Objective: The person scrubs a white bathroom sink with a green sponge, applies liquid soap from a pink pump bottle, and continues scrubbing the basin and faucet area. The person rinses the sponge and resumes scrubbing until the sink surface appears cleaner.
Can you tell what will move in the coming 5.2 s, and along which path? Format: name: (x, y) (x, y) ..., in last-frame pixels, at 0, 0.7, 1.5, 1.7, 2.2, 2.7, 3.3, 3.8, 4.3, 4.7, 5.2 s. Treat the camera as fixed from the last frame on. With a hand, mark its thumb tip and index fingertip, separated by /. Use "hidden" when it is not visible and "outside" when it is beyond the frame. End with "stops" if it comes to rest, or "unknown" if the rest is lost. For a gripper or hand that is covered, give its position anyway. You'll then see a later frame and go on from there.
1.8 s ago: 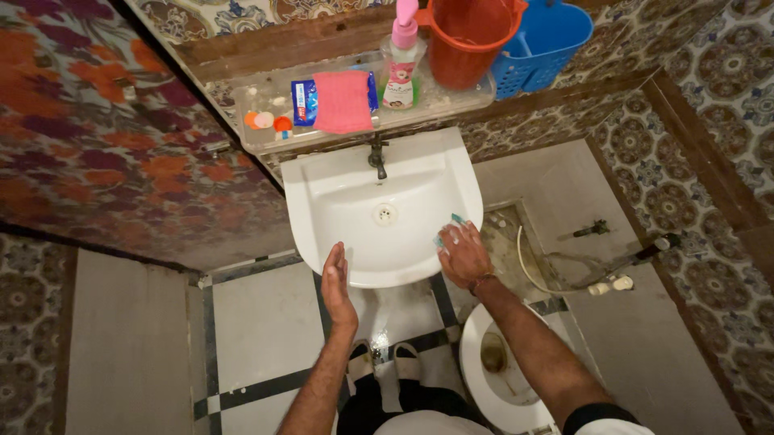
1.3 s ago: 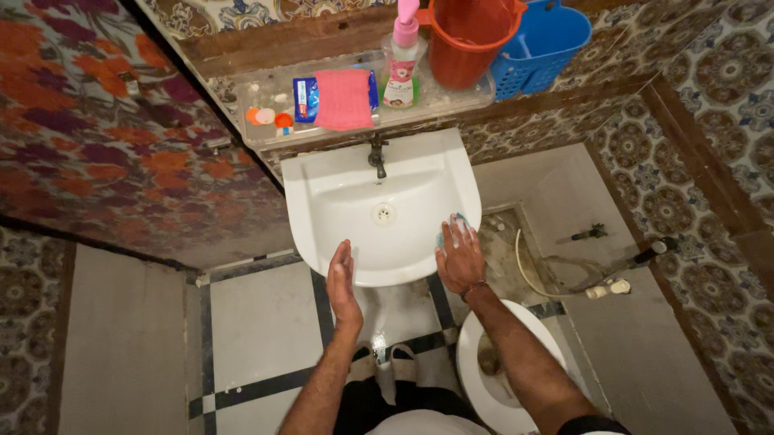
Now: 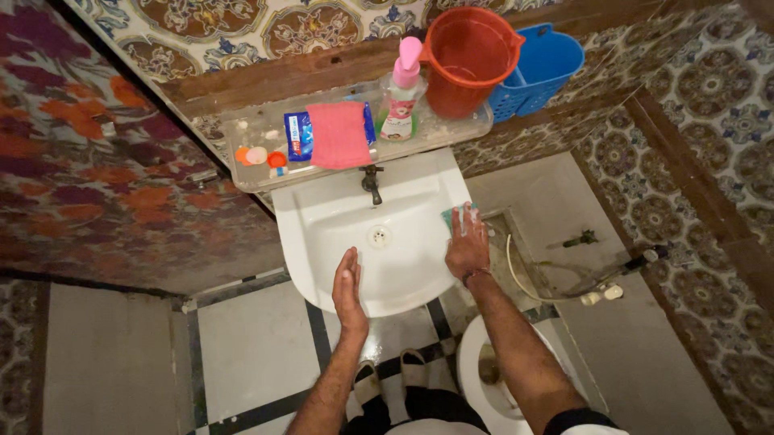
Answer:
green sponge: (457, 217) (455, 206) (449, 189) (448, 190) (452, 199) (449, 189) (441, 174) (437, 170) (418, 176) (405, 182) (403, 187)
right hand: (451, 241)/(457, 208) (451, 227)/(455, 195) (444, 210)/(449, 178) (444, 212)/(449, 179) (448, 221)/(452, 189) (443, 209)/(450, 178) (438, 207)/(444, 161) (435, 196)/(436, 158) (415, 211)/(418, 168) (406, 212)/(403, 169) (407, 198)/(403, 179)

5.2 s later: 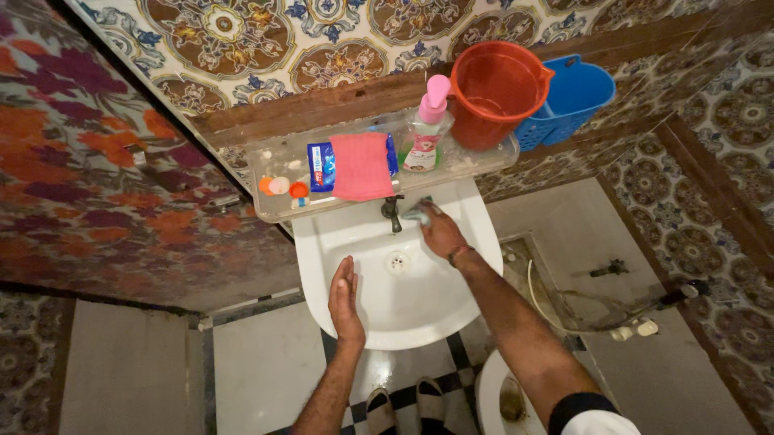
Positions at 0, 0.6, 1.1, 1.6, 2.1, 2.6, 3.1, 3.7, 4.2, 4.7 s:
green sponge: (418, 213) (435, 206) (445, 207) (431, 211) (421, 212) (417, 222) (408, 230) (391, 236) (383, 233) (371, 224)
left hand: (340, 280)/(344, 259) (345, 284)/(348, 265) (341, 278)/(346, 259) (341, 272)/(346, 254) (341, 271)/(344, 253) (334, 280)/(338, 260) (330, 286)/(335, 266) (329, 282)/(332, 262) (323, 278)/(329, 258) (314, 281)/(319, 260)
right hand: (422, 224)/(418, 205) (441, 218)/(443, 193) (423, 231)/(435, 196) (421, 247)/(421, 200) (409, 251)/(406, 203) (404, 257)/(407, 212) (398, 262)/(396, 220) (389, 271)/(378, 228) (373, 268)/(370, 219) (363, 260)/(362, 211)

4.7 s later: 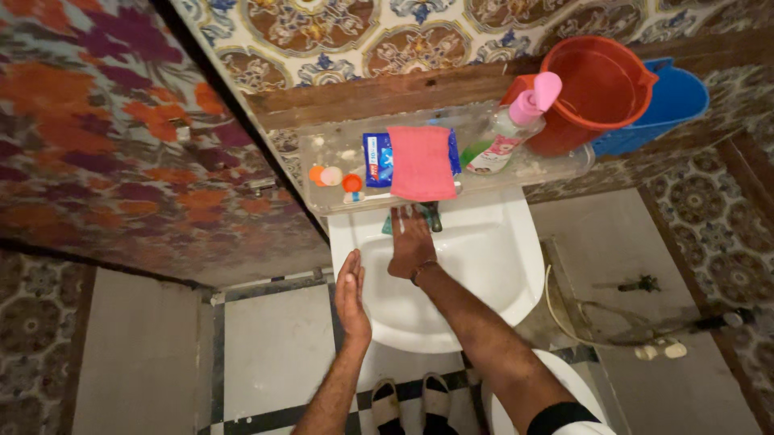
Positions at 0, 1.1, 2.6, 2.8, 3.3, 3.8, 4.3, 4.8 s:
green sponge: (406, 220) (386, 221) (352, 254) (348, 264) (355, 270) (376, 269) (384, 262) (389, 269)
left hand: (348, 277)/(352, 254) (323, 282)/(326, 259) (305, 302)/(310, 276) (308, 305)/(314, 279) (306, 306)/(310, 280) (310, 296)/(314, 274) (314, 288)/(318, 266) (306, 298)/(308, 274)
right hand: (395, 256)/(398, 205) (364, 239)/(369, 206) (333, 275)/(335, 238) (332, 285)/(339, 249) (347, 278)/(362, 253) (356, 268)/(369, 248) (366, 269)/(377, 249) (368, 277)/(381, 257)

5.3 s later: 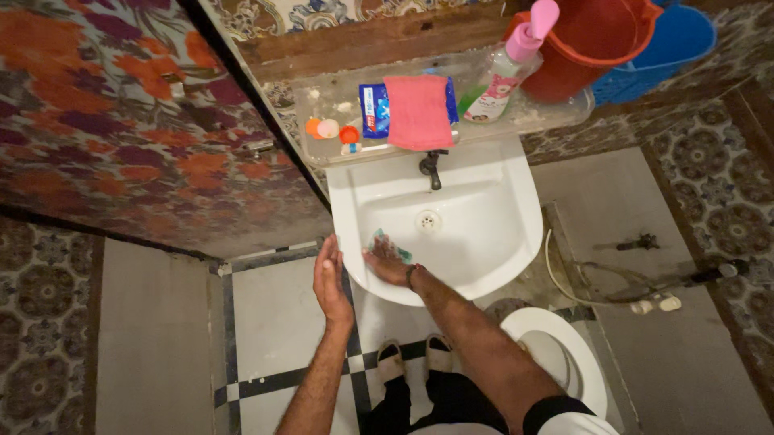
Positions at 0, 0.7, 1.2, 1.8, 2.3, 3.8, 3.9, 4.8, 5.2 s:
green sponge: (388, 249) (402, 265) (433, 265) (472, 256) (494, 238) (470, 207) (466, 211) (462, 246) (435, 265)
left hand: (324, 261)/(328, 239) (344, 259)/(345, 237) (356, 260)/(355, 238) (362, 271)/(361, 247) (376, 269)/(374, 245) (368, 258)/(367, 238) (368, 259)/(367, 239) (367, 259)/(369, 237) (350, 265)/(351, 242)
right hand: (364, 251)/(377, 236) (379, 281)/(383, 262) (409, 285)/(415, 268) (442, 275)/(453, 260) (465, 263)/(478, 241) (452, 240)/(457, 208) (446, 243)/(452, 210) (433, 272)/(443, 250) (412, 284)/(417, 265)

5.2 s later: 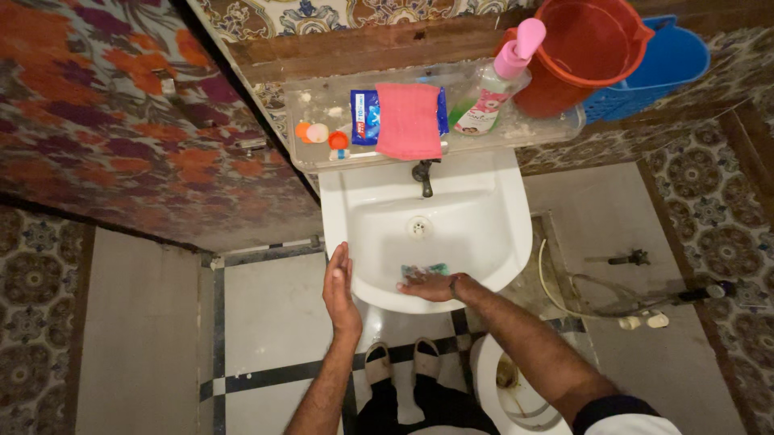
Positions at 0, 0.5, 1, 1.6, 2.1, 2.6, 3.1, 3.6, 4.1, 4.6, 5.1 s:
green sponge: (423, 273) (391, 271) (375, 259) (376, 233) (392, 228) (417, 224) (428, 232) (421, 248) (413, 241) (417, 230) (427, 224)
left hand: (335, 270)/(339, 247) (327, 268)/(332, 245) (325, 263)/(332, 240) (315, 266)/(323, 244) (314, 272)/(321, 251) (325, 269)/(331, 248) (329, 271)/(334, 248) (333, 275)/(338, 252) (334, 278)/(339, 255) (327, 279)/(332, 256) (323, 279)/(328, 257)
right hand: (399, 291)/(406, 272) (369, 287)/(374, 267) (353, 270)/(362, 251) (354, 236)/(364, 218) (371, 247)/(379, 219) (396, 248)/(403, 219) (409, 252)/(418, 224) (418, 254)/(413, 237) (415, 248)/(405, 232) (413, 237)/(410, 222) (422, 236)/(426, 228)

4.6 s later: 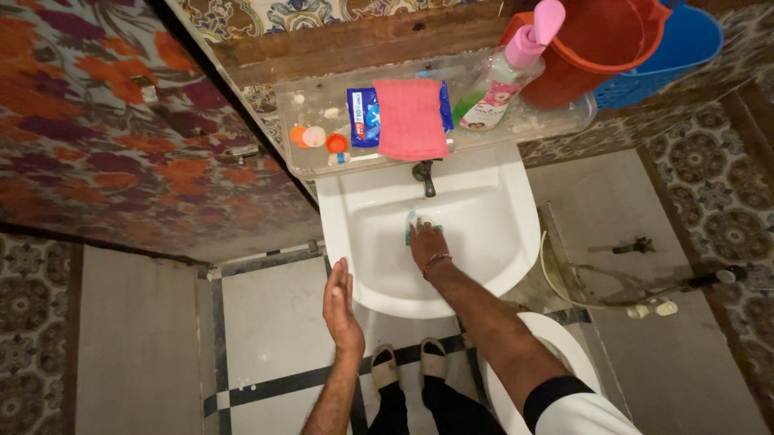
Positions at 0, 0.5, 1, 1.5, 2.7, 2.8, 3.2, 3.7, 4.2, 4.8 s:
green sponge: (422, 231) (431, 224) (435, 233) (434, 236) (420, 262) (422, 261) (419, 275) (388, 279) (373, 262) (371, 264)
right hand: (418, 238)/(413, 222) (427, 237)/(430, 228) (440, 242)/(433, 222) (435, 242)/(436, 236) (421, 253)/(413, 250) (419, 250)/(415, 252) (420, 283)/(421, 270) (371, 296)/(378, 270) (355, 271)/(369, 247) (350, 279)/(364, 251)

